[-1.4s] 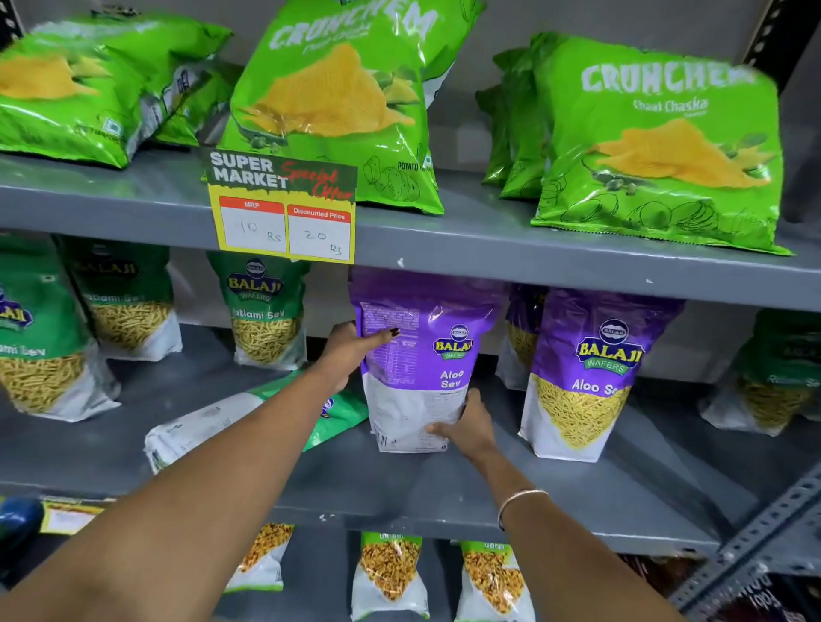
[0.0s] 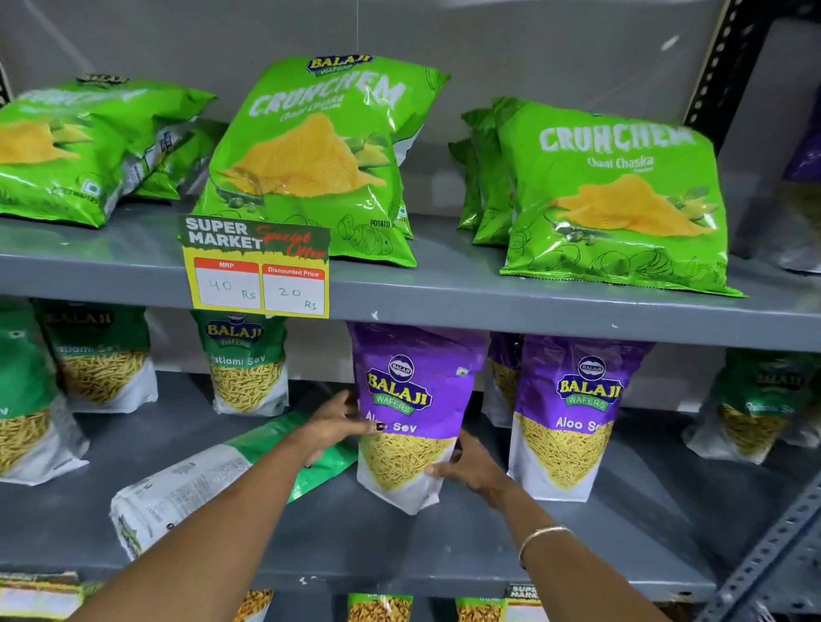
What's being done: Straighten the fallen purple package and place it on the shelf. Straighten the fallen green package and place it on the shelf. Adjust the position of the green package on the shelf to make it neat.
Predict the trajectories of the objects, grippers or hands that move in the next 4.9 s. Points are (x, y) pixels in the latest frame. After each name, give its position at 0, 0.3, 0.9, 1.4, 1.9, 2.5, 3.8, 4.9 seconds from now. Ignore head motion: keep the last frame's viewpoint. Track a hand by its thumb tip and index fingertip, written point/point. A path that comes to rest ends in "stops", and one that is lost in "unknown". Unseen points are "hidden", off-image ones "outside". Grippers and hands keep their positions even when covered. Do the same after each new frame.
green Ratlami Sev pouch: (228, 477) (228, 477) (247, 489) (238, 467) (215, 397) (196, 402) (218, 397) (202, 398)
left hand: (373, 435)/(349, 396) (371, 440)/(363, 414) (209, 434)/(202, 458) (171, 470)/(158, 471) (157, 452)/(165, 424) (170, 475)/(176, 421) (179, 451)/(174, 430) outside
right hand: (426, 476)/(430, 437) (427, 477)/(426, 435) (337, 498)/(336, 509) (263, 446)/(259, 452) (227, 397)/(248, 384) (137, 502)/(225, 450) (216, 469)/(261, 431) outside/(52, 432)

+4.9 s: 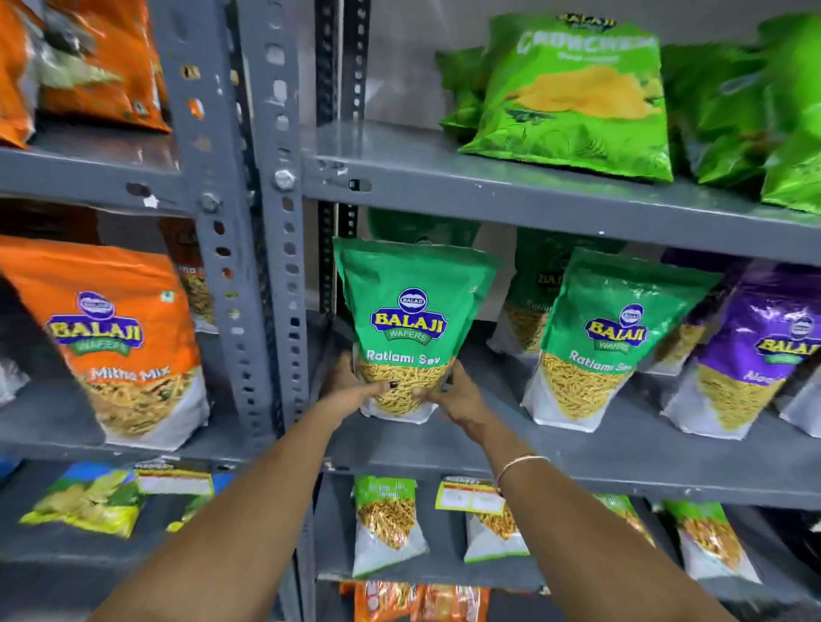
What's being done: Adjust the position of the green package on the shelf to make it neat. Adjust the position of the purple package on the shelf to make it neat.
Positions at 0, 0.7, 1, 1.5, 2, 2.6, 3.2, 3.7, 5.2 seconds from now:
purple Aloo Sev pouch: (750, 353) (750, 353) (750, 353) (750, 353) (750, 353) (750, 353) (750, 353) (737, 356) (813, 400)
green Ratlami Sev pouch: (605, 340) (605, 340) (605, 340) (605, 340) (597, 352) (595, 377) (582, 372) (532, 382) (532, 382)
green Ratlami Sev pouch: (408, 331) (410, 360) (411, 358) (366, 365) stops
left hand: (390, 389)/(362, 363) (397, 425)/(362, 390) (394, 439)/(360, 404) (537, 432)/(497, 412) (576, 420)/(539, 397) (589, 441)/(550, 422) (587, 470)/(548, 469) (752, 420)/(687, 394) outside/(788, 386)
right hand: (412, 396)/(437, 365) (422, 430)/(443, 387) (426, 434)/(457, 391) (597, 411)/(639, 397) (601, 423)/(604, 389) (618, 454)/(620, 408) (633, 452)/(645, 413) (759, 432)/(768, 399) outside

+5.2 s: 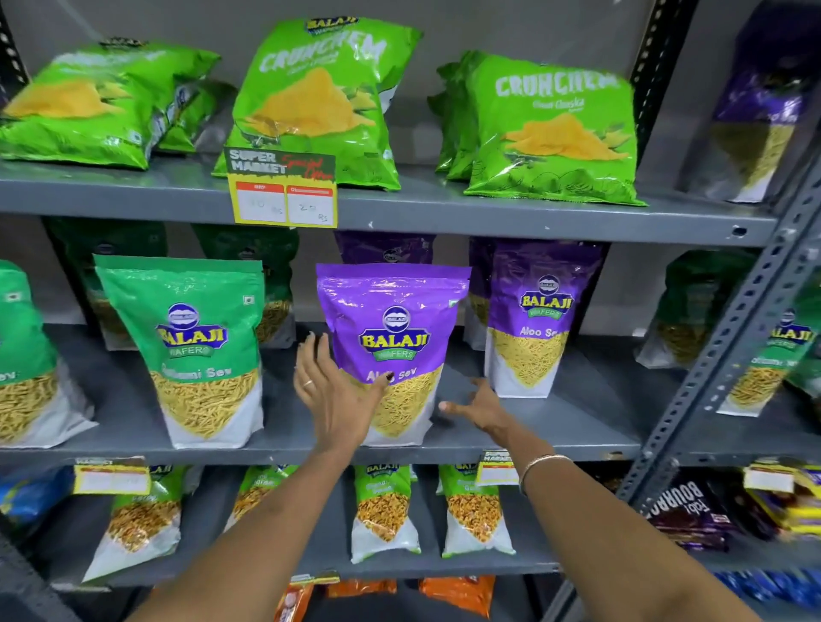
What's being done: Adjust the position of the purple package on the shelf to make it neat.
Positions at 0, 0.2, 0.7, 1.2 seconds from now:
purple Aloo Sev pouch: (536, 318) (536, 318) (526, 325) (554, 349)
left hand: (399, 377)/(339, 339) (481, 378)/(456, 325) (523, 359)/(495, 354) (555, 389)/(514, 376)
right hand: (439, 405)/(473, 381) (506, 388)/(543, 371) (542, 373)/(544, 352) (570, 404)/(572, 378)

